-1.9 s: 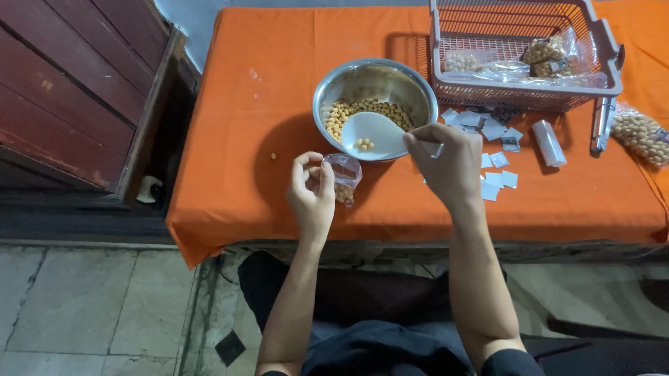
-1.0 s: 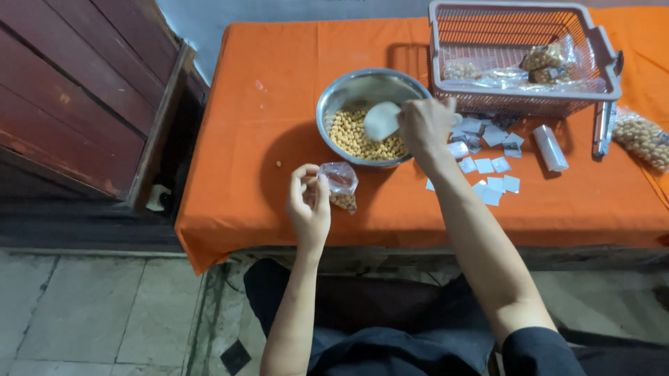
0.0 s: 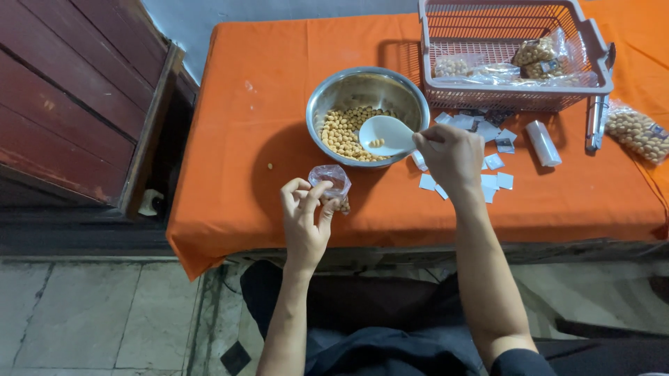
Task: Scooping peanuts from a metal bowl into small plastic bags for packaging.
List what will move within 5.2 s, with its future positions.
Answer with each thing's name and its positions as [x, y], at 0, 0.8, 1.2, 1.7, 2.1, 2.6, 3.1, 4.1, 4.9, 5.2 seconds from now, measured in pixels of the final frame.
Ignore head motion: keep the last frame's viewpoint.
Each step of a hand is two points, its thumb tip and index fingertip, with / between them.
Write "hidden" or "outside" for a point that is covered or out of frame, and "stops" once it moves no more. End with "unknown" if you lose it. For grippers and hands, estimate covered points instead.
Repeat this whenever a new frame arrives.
white plastic rice paddle: [391, 137] [368, 123] [368, 124] [381, 120] [388, 133] [355, 152] [351, 134] [386, 128] [350, 140] [374, 129]
left hand: [336, 198]/[329, 184] [329, 192]/[330, 188] [332, 193]/[323, 174] [326, 192]/[324, 181] [315, 192]/[322, 181] [326, 184]/[331, 183] [325, 187]/[327, 187] [318, 192]/[322, 183] [320, 191]/[325, 188] [323, 195]/[331, 186]
right hand: [417, 135]/[420, 135] [392, 130]/[389, 130] [383, 117]/[390, 120] [400, 119]/[401, 119] [409, 134]/[409, 131] [378, 150]/[380, 149] [385, 140]/[375, 138] [402, 129]/[410, 127] [381, 144]/[368, 142] [395, 123]/[396, 131]

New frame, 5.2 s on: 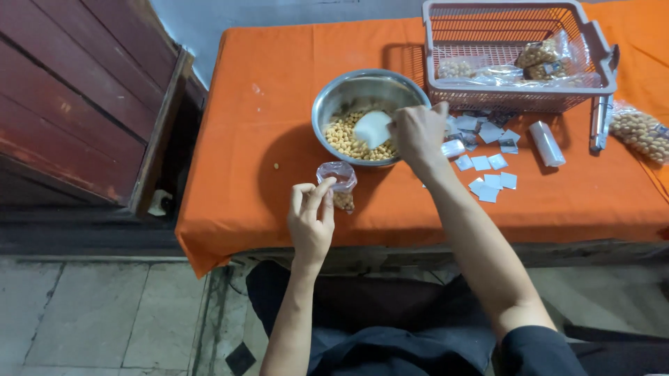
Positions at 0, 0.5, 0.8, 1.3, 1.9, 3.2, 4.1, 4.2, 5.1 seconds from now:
white plastic rice paddle: [376, 128] [392, 137] [393, 134] [397, 135] [357, 143] [394, 138] [365, 129] [361, 130] [401, 132]
right hand: [397, 122]/[398, 131] [415, 135]/[415, 133] [414, 133]/[415, 132] [416, 134]/[420, 139] [390, 145]/[378, 139] [413, 132]/[420, 136] [384, 120]/[386, 128] [380, 125]/[383, 130] [418, 131]/[423, 129]

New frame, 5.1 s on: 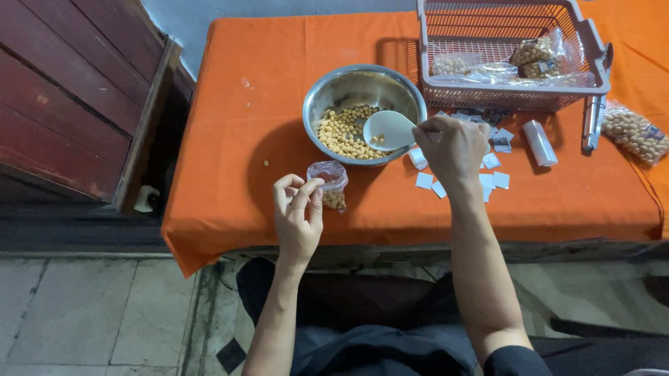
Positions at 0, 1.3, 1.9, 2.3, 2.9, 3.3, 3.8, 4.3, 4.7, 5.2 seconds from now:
white plastic rice paddle: [395, 132] [385, 132] [370, 140] [344, 155] [360, 137] [393, 133] [392, 135] [347, 152] [363, 137] [391, 134]
right hand: [413, 130]/[418, 129] [398, 131]/[407, 132] [399, 141]/[400, 138] [369, 156]/[373, 156] [378, 132]/[381, 134] [412, 132]/[415, 132] [412, 132]/[417, 134] [370, 153]/[369, 148] [387, 125]/[389, 136] [412, 137]/[416, 134]

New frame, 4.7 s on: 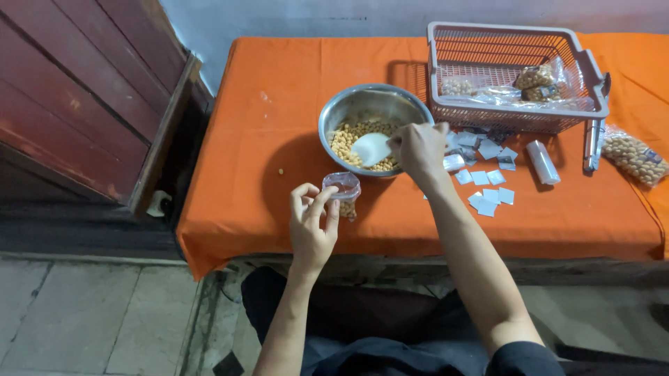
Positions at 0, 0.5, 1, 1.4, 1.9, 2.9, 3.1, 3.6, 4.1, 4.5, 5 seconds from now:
white plastic rice paddle: [375, 148] [402, 146] [363, 157] [392, 136] [385, 148] [392, 148] [365, 163] [382, 141] [391, 139] [406, 140] [385, 148]
right hand: [398, 138]/[399, 149] [422, 149]/[426, 147] [388, 163]/[389, 160] [407, 129]/[413, 130] [406, 147]/[410, 144] [417, 152]/[418, 150] [389, 170]/[390, 169] [396, 130]/[399, 137] [409, 142]/[409, 139] [426, 141]/[427, 140] [406, 148]/[406, 147]

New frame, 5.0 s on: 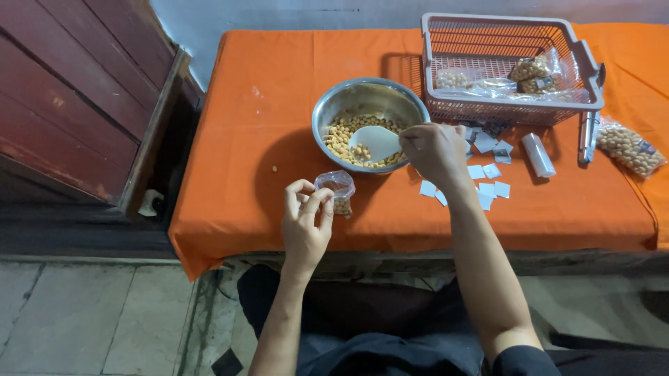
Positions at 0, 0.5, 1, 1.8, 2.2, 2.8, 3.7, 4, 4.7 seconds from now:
white plastic rice paddle: [380, 143] [398, 143] [358, 162] [368, 140] [393, 145] [354, 167] [363, 134] [376, 139] [364, 158]
left hand: [328, 199]/[331, 196] [329, 199]/[332, 197] [328, 196]/[329, 194] [329, 201]/[333, 192] [330, 202]/[333, 189] [329, 199]/[331, 196] [328, 192]/[329, 184] [336, 195]/[332, 178] [322, 204]/[314, 188]
right hand: [402, 143]/[402, 141] [418, 144]/[417, 142] [384, 170]/[381, 161] [388, 141]/[387, 140] [410, 145]/[414, 144] [379, 172]/[377, 168] [383, 133]/[383, 131] [396, 140]/[399, 134] [389, 164]/[389, 158]

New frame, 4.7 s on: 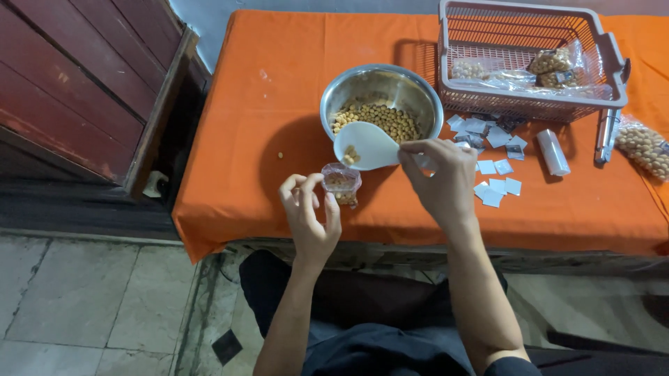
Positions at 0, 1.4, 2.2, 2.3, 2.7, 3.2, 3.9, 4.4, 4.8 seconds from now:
white plastic rice paddle: [373, 147] [406, 136] [375, 150] [365, 153] [362, 155] [377, 136] [405, 134] [394, 140] [372, 133]
left hand: [328, 193]/[320, 176] [334, 192]/[334, 176] [332, 190]/[336, 184] [332, 188]/[337, 185] [333, 189]/[335, 186] [332, 194]/[336, 180] [337, 192]/[337, 184] stops
right hand: [399, 155]/[400, 149] [427, 137]/[429, 137] [403, 155]/[399, 150] [394, 158]/[391, 152] [390, 158]/[385, 155] [397, 131]/[396, 135] [428, 135]/[427, 134] [421, 145]/[418, 142] [403, 146]/[395, 141]

